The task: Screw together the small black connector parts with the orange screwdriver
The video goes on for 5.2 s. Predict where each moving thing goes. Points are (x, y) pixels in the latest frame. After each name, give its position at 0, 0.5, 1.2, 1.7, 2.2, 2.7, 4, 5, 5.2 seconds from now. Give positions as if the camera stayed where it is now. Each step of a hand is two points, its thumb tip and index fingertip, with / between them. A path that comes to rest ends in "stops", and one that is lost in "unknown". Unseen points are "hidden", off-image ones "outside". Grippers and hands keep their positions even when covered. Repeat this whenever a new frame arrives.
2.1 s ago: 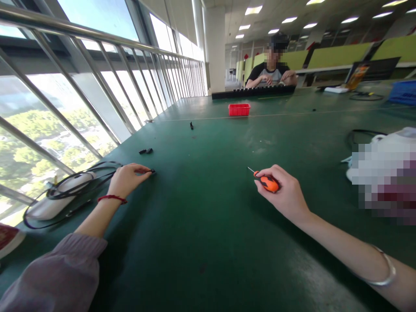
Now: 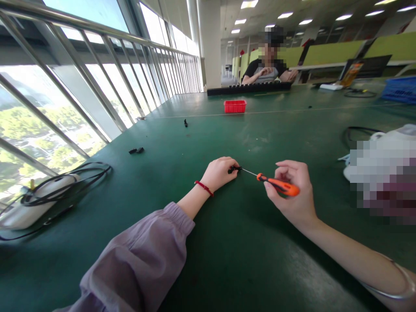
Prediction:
right hand: (266, 184)/(276, 169) (267, 183)/(271, 173) (267, 182)/(274, 168) (264, 185)/(270, 172) (267, 185)/(275, 168) (264, 185)/(266, 175) (262, 186)/(259, 185) (261, 187)/(264, 173) (259, 188)/(263, 172)

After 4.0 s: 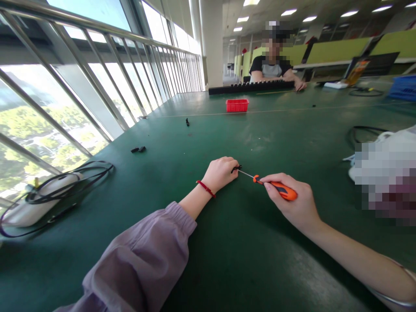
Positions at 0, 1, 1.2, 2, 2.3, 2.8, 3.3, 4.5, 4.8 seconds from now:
orange and black screwdriver: (272, 185) (270, 183) (270, 187) (270, 183) (271, 182) (268, 187) (268, 189) (257, 174) (246, 164)
small black connector: (237, 168) (236, 168) (236, 168) (236, 168) (235, 168) (235, 169) (236, 169) (228, 165) (230, 165)
right hand: (265, 186)/(262, 185) (264, 187)/(267, 173) (262, 188)/(266, 172) (264, 189)/(273, 166) (263, 188)/(272, 168) (261, 189)/(263, 175) (259, 191)/(264, 172) (248, 179)/(248, 174) (237, 169)/(237, 164)

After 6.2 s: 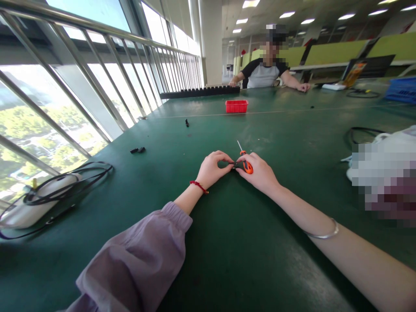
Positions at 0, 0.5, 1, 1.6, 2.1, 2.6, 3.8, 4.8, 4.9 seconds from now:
orange and black screwdriver: (246, 162) (245, 161) (254, 156) (251, 158) (250, 161) stops
small black connector: (236, 165) (236, 164) (235, 172) (191, 159) (137, 174) (136, 171) (137, 174) stops
left hand: (232, 165)/(233, 164) (234, 168)/(235, 166) (236, 174)/(237, 174) (190, 162)/(191, 162) (136, 178)/(135, 176) (136, 174)/(134, 172) (137, 177)/(135, 175) stops
right hand: (238, 170)/(238, 164) (239, 168)/(237, 166) (247, 160)/(245, 160) (246, 163)/(244, 162) (245, 167)/(242, 165) stops

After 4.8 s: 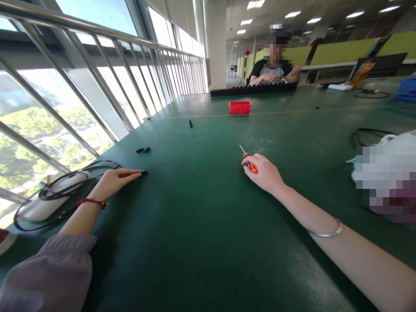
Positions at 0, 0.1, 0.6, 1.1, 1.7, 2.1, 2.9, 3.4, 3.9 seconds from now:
orange and black screwdriver: (250, 162) (250, 162) (264, 149) (259, 133) (255, 138) stops
small black connector: (142, 172) (142, 172) (225, 165) (236, 166) (238, 166) (238, 166) (235, 167) (235, 166) (239, 167)
left hand: (143, 175)/(141, 173) (143, 176)/(141, 174) (228, 168)/(228, 166) (240, 169)/(240, 165) (239, 167)/(239, 168) (239, 167)/(240, 168) (238, 170)/(240, 165) (236, 169)/(236, 167) (237, 169)/(235, 167)
right hand: (246, 168)/(243, 167) (246, 168)/(243, 167) (259, 148)/(264, 148) (253, 118)/(260, 130) (251, 125)/(257, 136) stops

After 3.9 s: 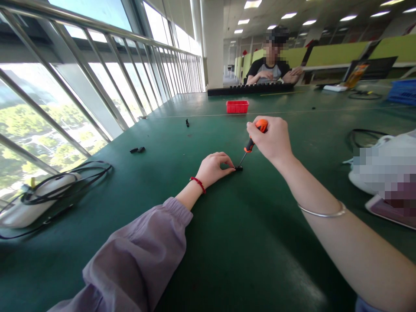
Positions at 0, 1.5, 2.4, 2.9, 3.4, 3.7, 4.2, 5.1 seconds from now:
orange and black screwdriver: (253, 139) (260, 146) (266, 186) (265, 187) (266, 188) (267, 187) (267, 188) (279, 183)
small black connector: (237, 168) (236, 169) (247, 179) (246, 180) (243, 178) (244, 178) (244, 178) (235, 160)
left hand: (234, 170)/(232, 169) (234, 171)/(231, 165) (245, 186)/(244, 178) (243, 184)/(243, 179) (241, 182)/(240, 179) (241, 183)/(241, 178) (241, 181)/(241, 179) (235, 162)/(236, 161)
right hand: (249, 124)/(254, 137) (248, 147)/(253, 152) (252, 183)/(247, 181) (250, 185)/(245, 181) (251, 185)/(244, 177) (252, 183)/(244, 177) (252, 184)/(243, 177) (266, 178)/(268, 163)

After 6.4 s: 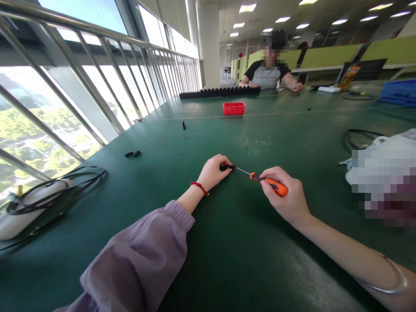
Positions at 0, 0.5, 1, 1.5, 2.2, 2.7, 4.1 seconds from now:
right hand: (262, 183)/(261, 182) (266, 183)/(264, 185) (265, 183)/(264, 185) (269, 181)/(261, 181) (260, 184)/(264, 172) (263, 184)/(271, 165) (259, 184)/(263, 174)

